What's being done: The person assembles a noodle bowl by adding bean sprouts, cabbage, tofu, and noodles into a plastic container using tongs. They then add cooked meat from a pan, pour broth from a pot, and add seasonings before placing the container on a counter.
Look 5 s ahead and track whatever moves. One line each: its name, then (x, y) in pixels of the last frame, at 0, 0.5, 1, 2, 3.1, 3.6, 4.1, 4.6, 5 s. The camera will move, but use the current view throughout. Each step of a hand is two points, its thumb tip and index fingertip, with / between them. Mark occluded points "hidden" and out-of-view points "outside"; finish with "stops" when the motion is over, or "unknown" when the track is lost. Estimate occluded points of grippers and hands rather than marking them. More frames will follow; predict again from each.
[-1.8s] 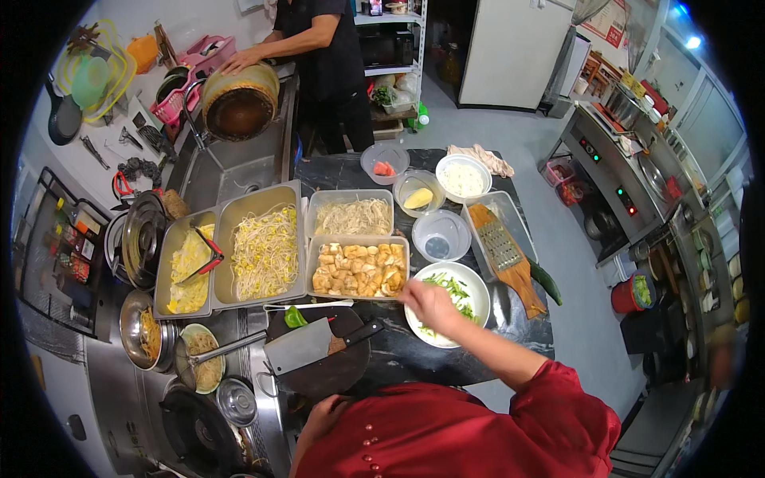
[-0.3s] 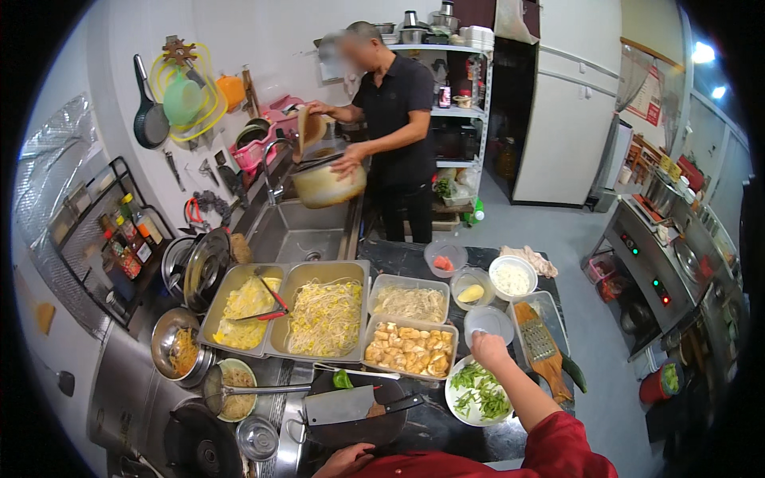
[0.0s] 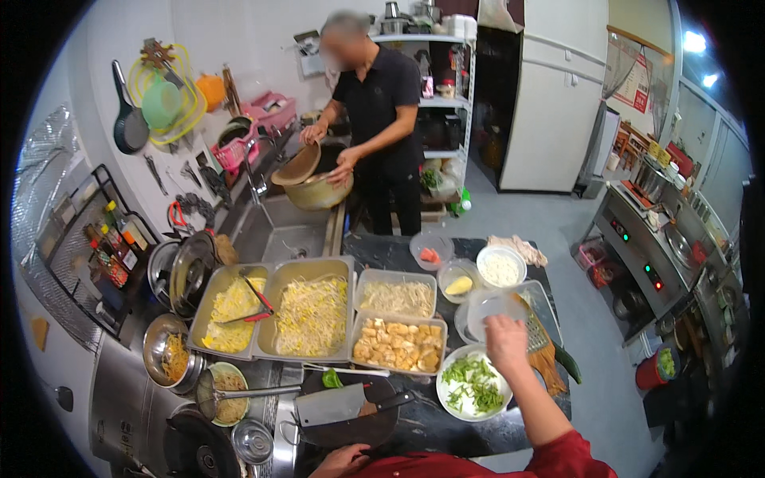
clear round plastic container: (495, 314) (327, 432) (235, 453) (261, 405) (324, 405) (251, 406) (253, 323) (264, 316) (249, 323)
metal tongs with red grips: (256, 306) (256, 306) (245, 304) (398, 300) (423, 349) (334, 321) (319, 259) (326, 282) (353, 309)
clump of bean sprouts: hidden hidden hidden hidden hidden hidden (269, 255) (268, 325) (252, 331)
left hand: (368, 460)/(368, 448) (301, 440)/(314, 416) (231, 472)/(226, 452) (242, 416)/(246, 396) (294, 407)/(306, 392) (226, 417)/(236, 402) (225, 330)/(237, 327) (234, 319)/(257, 313) (222, 331)/(237, 321)
right hand: (491, 332)/(488, 327) (364, 464)/(344, 459) (253, 327)/(255, 295) (419, 322)/(430, 292) (450, 383)/(459, 340) (351, 328)/(353, 314) (351, 281)/(351, 257) (346, 298)/(349, 267) (370, 317)/(376, 302)

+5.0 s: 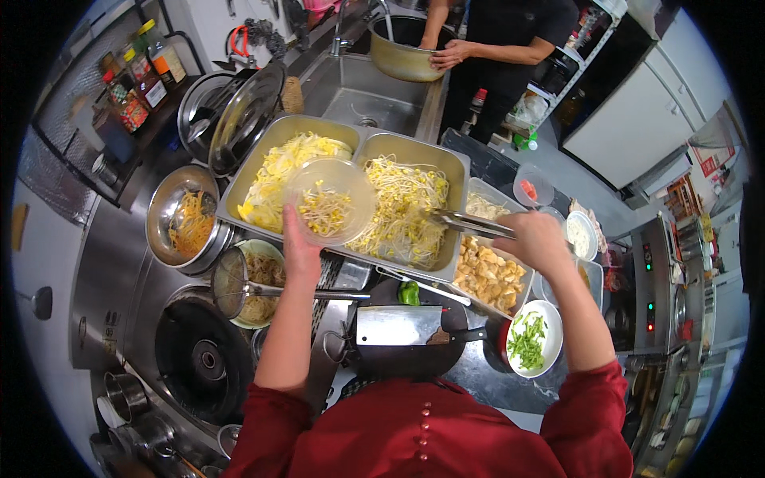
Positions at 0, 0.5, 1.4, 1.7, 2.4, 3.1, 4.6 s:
clear round plastic container: (329, 202) (377, 198) (336, 208) (320, 219) (370, 219) (354, 238) (457, 313)
metal tongs with red grips: (472, 225) (506, 177) (459, 209) (468, 218) (484, 208) (511, 244) (544, 359)
clump of bean sprouts: (324, 212) (370, 209) hidden hidden hidden hidden hidden
left hand: (283, 206)/(300, 192) (334, 198)/(355, 186) (294, 211)/(319, 198) (276, 224)/(302, 208) (330, 218)/(347, 208) (308, 241)/(343, 227) (429, 291)/(448, 289)
right hand: (496, 245)/(503, 229) (541, 235)/(548, 203) (481, 234)/(489, 205) (489, 239)/(496, 220) (517, 252)/(521, 224) (528, 284)/(542, 252) (540, 389)/(565, 357)

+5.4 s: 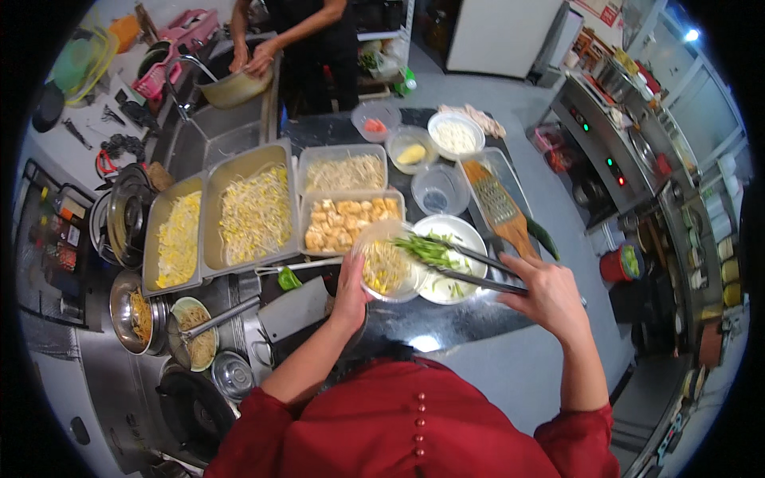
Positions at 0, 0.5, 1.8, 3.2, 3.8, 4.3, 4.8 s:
clear round plastic container: (388, 261) (376, 267) (196, 333) (153, 267) (162, 249) (164, 241) (173, 241)
metal tongs with red grips: (469, 266) (475, 268) (202, 195) (141, 167) (155, 229) (155, 215) (179, 235)
bunch of sliced green peppers: (426, 249) (374, 268) (209, 333) (168, 266) (188, 262) hidden hidden
bunch of cabbage strips: hidden hidden hidden (114, 196) (160, 248) (165, 245) (172, 243)
left hand: (359, 257)/(364, 244) (345, 259)/(363, 252) (178, 361)/(183, 333) (136, 282)/(148, 278) (141, 274)/(158, 254) (149, 262)/(156, 251) (154, 259)/(162, 245)
right hand: (507, 301)/(509, 260) (494, 292)/(504, 263) (230, 187)/(209, 167) (163, 167)/(164, 143) (171, 226)/(162, 202) (170, 210)/(174, 188) (199, 227)/(201, 204)

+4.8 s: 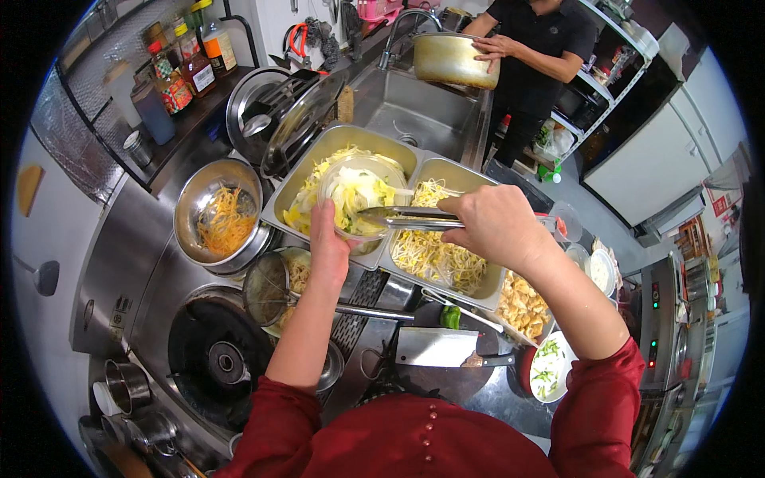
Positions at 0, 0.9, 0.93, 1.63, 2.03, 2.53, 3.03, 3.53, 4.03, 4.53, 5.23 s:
clear round plastic container: (362, 198) (398, 215) (390, 212) (345, 233) (334, 225) (385, 229) (291, 253) (242, 290) (261, 273) (344, 262) (461, 339)
metal tongs with red grips: (412, 219) (491, 228) (488, 221) (405, 226) (435, 155) (476, 229) (428, 161) (342, 199) (350, 176) (418, 258) (580, 346)
bunch of cabbage strips: (359, 200) (396, 219) (387, 217) (342, 237) (334, 229) (384, 234) (295, 258) (244, 291) (261, 275) (343, 272) (461, 340)
left hand: (326, 200)/(336, 188) (369, 236)/(354, 212) (360, 235)/(348, 213) (294, 233)/(312, 216) (295, 232)/(316, 214) (344, 241)/(354, 222) (249, 277)/(270, 249) (212, 316)/(225, 291) (228, 297)/(244, 270) (299, 272)/(313, 254) (431, 327)/(444, 310)
right hand: (454, 237)/(469, 215) (524, 260)/(528, 232) (521, 254)/(526, 223) (450, 239)/(432, 205) (471, 189)/(472, 153) (508, 268)/(509, 228) (451, 178)/(459, 157) (363, 213)/(365, 186) (381, 194)/(381, 174) (464, 279)/(456, 234) (587, 369)/(597, 349)

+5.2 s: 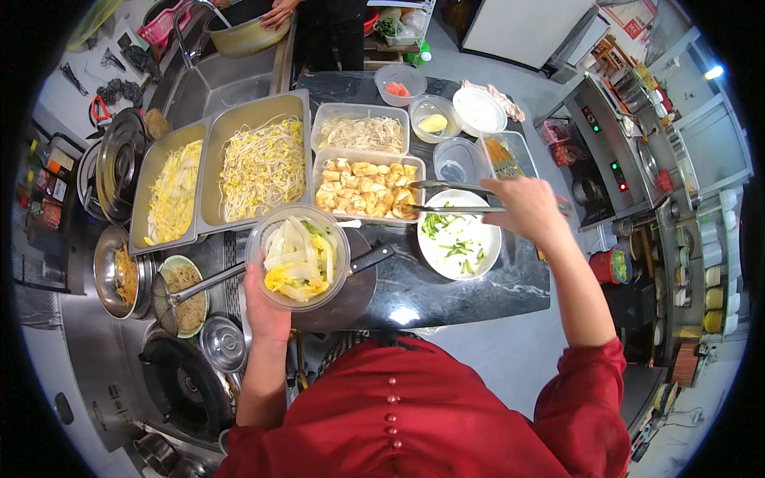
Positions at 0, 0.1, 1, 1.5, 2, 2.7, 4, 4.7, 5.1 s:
clear round plastic container: (298, 257) (308, 253) (360, 235) (296, 273) (265, 345) (383, 422) (317, 422) (233, 258) (262, 238)
metal tongs with red grips: (460, 197) (437, 193) (447, 185) (434, 289) (381, 256) (403, 347) (471, 323) (391, 174) (417, 183)
bunch of cabbage strips: (298, 258) (308, 256) (356, 247) (294, 280) (264, 349) (383, 423) (319, 420) (230, 258) (260, 242)
bunch of fried tofu pieces: hidden (405, 201) (365, 230) (298, 270) (268, 343) (384, 421) (322, 429) (234, 254) (265, 237)
small fried tofu piece: hidden hidden (419, 282) hidden hidden hidden (410, 307) (388, 274) (388, 274)
left hand: (246, 262)/(268, 239) (258, 258)/(280, 236) (314, 240)/(331, 222) (254, 292)/(272, 267) (237, 378)/(243, 347) (360, 438)/(358, 416) (301, 451)/(291, 421) (193, 281)/(208, 252) (224, 256)/(238, 232)
right hand: (488, 219)/(488, 190) (467, 207)/(467, 186) (495, 207)/(487, 164) (465, 292)/(450, 267) (428, 262)/(410, 232) (416, 351)/(416, 340) (497, 336)/(495, 315) (420, 198)/(423, 172) (448, 208)/(450, 182)

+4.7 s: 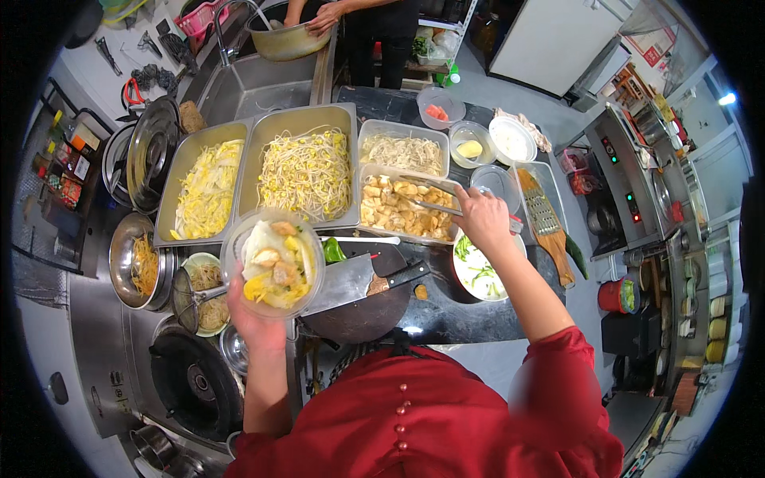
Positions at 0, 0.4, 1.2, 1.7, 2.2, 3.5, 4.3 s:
clear round plastic container: (274, 263) (307, 246) (349, 248) (355, 248) (321, 249) (322, 176) (344, 156)
metal tongs with red grips: (433, 196) (459, 206) (411, 249) (415, 225) (519, 170) (479, 115) (450, 153)
bunch of cabbage strips: (271, 263) (303, 250) (343, 237) (350, 262) (322, 263) hidden hidden
bunch of fried tofu pieces: (280, 259) (311, 246) (342, 261) (352, 256) (321, 247) (323, 179) hidden
clump of pale noodles: hidden hidden hidden hidden hidden (427, 100) (346, 161)
left hand: (230, 282)/(247, 254) (266, 260)/(280, 237) (300, 251)/(317, 234) (299, 249)/(321, 231) (270, 252)/(296, 231) (287, 188)/(300, 172) (299, 161)/(314, 153)
right hand: (458, 221)/(463, 197) (486, 233)/(489, 209) (455, 265)/(452, 232) (461, 254)/(459, 215) (540, 211)/(551, 182) (505, 137)/(508, 120) (471, 168)/(480, 156)

